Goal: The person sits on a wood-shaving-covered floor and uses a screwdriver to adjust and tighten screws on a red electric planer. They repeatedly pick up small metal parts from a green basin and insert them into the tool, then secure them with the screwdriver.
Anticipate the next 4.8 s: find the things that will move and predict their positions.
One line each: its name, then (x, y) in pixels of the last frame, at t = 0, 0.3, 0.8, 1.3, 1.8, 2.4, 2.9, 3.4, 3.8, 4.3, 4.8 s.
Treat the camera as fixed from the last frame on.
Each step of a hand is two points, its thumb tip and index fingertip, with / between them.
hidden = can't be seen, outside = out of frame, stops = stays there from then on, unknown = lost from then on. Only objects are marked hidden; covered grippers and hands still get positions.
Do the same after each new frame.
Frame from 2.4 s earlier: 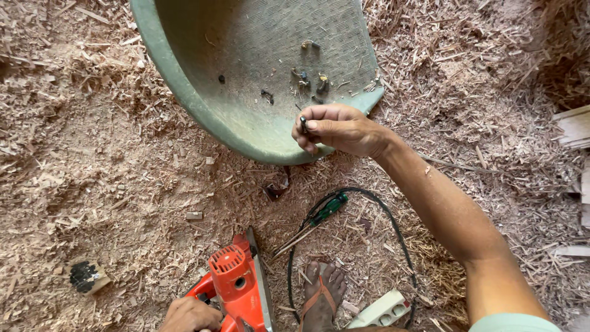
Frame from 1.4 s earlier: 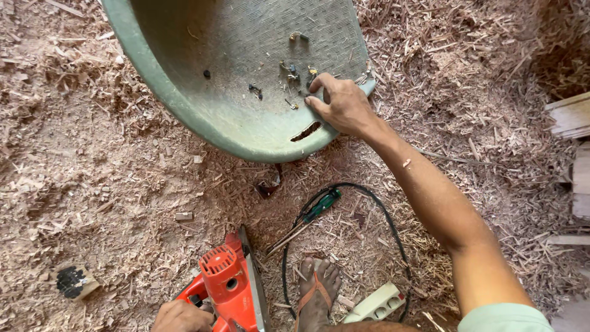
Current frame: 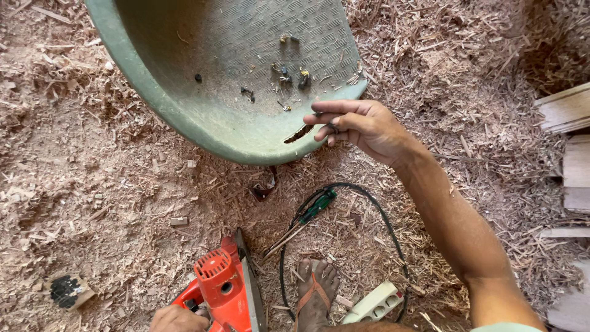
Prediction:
red electric planer: (224, 290) (222, 288) (224, 278) (229, 277) (230, 272) (230, 270) (236, 268) (237, 269) (234, 277) (234, 275) (232, 279)
small carbon brush with spring: (333, 129) (331, 142) (334, 146) (321, 156) (313, 173) (306, 186) (293, 208) (284, 223) hidden hidden hidden
small dark carbon brush: (318, 113) (323, 124) (320, 130) (307, 138) (296, 154) (287, 170) (273, 196) (262, 210) hidden hidden hidden
left hand: (200, 322)/(202, 323) (191, 313)/(194, 316) (202, 313)/(199, 313) (198, 300)/(205, 299) (203, 288)/(210, 285) (209, 283)/(211, 281) (217, 273)/(220, 272) (226, 276)/(226, 273) (228, 287)/(237, 265) (227, 294)/(239, 287) (179, 275)/(195, 269)
right hand: (338, 121)/(316, 106) (331, 133)/(320, 123) (342, 141)/(317, 125) (336, 139)/(300, 130) (325, 159)/(292, 144) (311, 155)/(281, 159) (298, 170)/(268, 190) (282, 190)/(258, 204) (237, 291)/(228, 282) (242, 294)/(238, 286) (248, 245)/(250, 247)

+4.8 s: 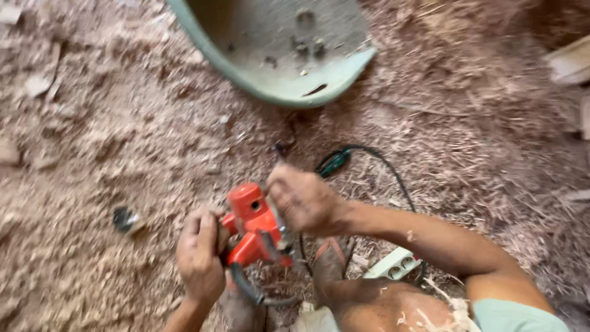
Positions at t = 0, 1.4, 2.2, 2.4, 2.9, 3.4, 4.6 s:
red electric planer: (254, 227) (253, 239) (249, 233) (250, 232) (253, 230) (249, 234) (254, 227)
left hand: (208, 220)/(222, 218) (270, 51)/(286, 54) (226, 253)/(233, 244) (227, 249)/(235, 238) (236, 244)/(238, 237) (241, 240)/(240, 235) (232, 224)/(235, 214)
right hand: (272, 191)/(273, 197) (262, 280)/(266, 273) (282, 192)/(275, 189) (290, 203)/(280, 196) (287, 218)/(277, 208) (282, 209)/(274, 211) (305, 181)/(310, 180)

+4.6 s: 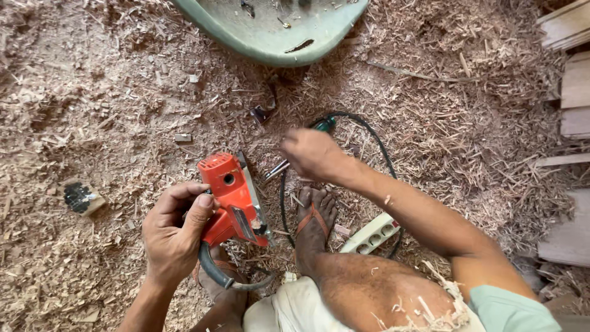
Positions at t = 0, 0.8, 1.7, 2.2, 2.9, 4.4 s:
red electric planer: (229, 203) (233, 211) (233, 219) (236, 222) (225, 216) (225, 214)
thin wooden stick: (279, 170) (291, 130) (255, 185) (247, 190) (268, 169) (267, 199)
left hand: (204, 201)/(207, 189) (214, 207)/(215, 198) (221, 210)/(220, 201) (223, 211)/(221, 204) (199, 208)/(196, 199) (184, 209)/(200, 203)
right hand: (283, 153)/(288, 151) (297, 156)/(287, 152) (240, 201)/(233, 188) (230, 211)/(232, 196) (250, 188)/(251, 174) (246, 210)/(244, 195)

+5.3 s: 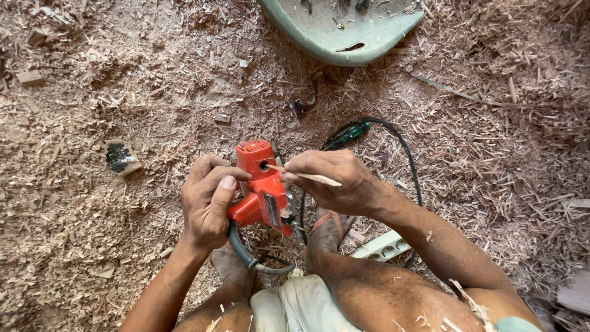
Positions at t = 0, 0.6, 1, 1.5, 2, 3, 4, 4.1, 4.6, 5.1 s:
red electric planer: (260, 189) (256, 188) (253, 188) (254, 191) (256, 201) (256, 193) stops
small carbon brush with spring: hidden hidden (311, 152) (290, 148) (249, 174) (236, 171) stops
thin wooden stick: (309, 176) (318, 117) hidden hidden hidden hidden hidden hidden hidden hidden
left hand: (230, 181)/(244, 176) (220, 179)/(231, 185) (224, 180)/(229, 185) (237, 184)/(239, 179) (241, 178)/(242, 168) (226, 178)/(230, 175) stops
right hand: (288, 184)/(286, 173) (321, 134)/(325, 133) (318, 162)/(294, 138) (293, 160)/(275, 126) (248, 187)/(213, 148) (260, 185)/(276, 180) (251, 174)/(245, 162) (251, 174)/(246, 162) (247, 172)/(241, 167) (246, 180)/(240, 168)

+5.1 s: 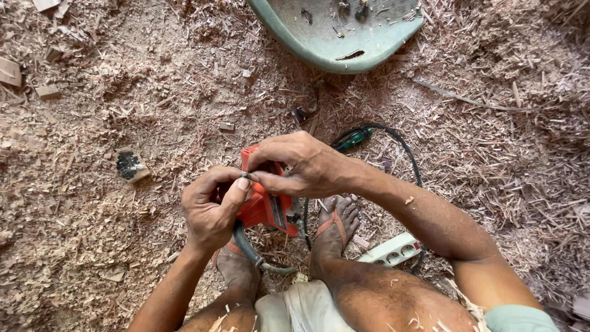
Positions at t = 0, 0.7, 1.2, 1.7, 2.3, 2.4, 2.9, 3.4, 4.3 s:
small carbon brush with spring: (246, 175) (259, 171) (268, 169) stops
left hand: (242, 182)/(245, 178) (243, 182)/(245, 175) (237, 178)/(238, 168) stops
right hand: (257, 182)/(251, 170) (275, 172)/(266, 165) (283, 178)/(273, 168) (282, 179)/(272, 170) (279, 182)/(273, 170) (280, 181)/(274, 169) (280, 181)/(275, 171) stops

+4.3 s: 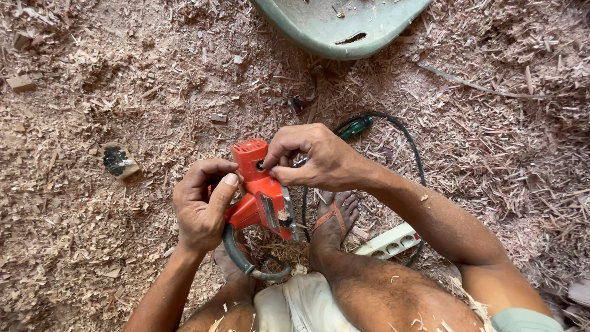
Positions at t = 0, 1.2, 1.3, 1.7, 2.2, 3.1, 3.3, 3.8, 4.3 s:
red electric planer: (257, 190) (257, 192) (257, 192) (256, 192) (262, 192) (261, 194) (265, 194) (277, 188) (279, 187)
small round black cap: hidden hidden hidden hidden outside outside outside (330, 66) (322, 75)
left hand: (229, 179)/(231, 169) (228, 180)/(230, 169) (227, 180)/(230, 169) (226, 181)/(228, 171) (235, 253)/(252, 220) (256, 263)/(267, 224) (265, 259)/(272, 221) (285, 249)/(285, 214) (289, 244)/(286, 212)
right hand: (274, 174)/(269, 169) (269, 173)/(264, 170) (265, 172)/(263, 166) (273, 163)/(272, 161) (353, 16)/(346, 17) outside outside (342, 59)/(323, 58) (340, 64)/(334, 68)

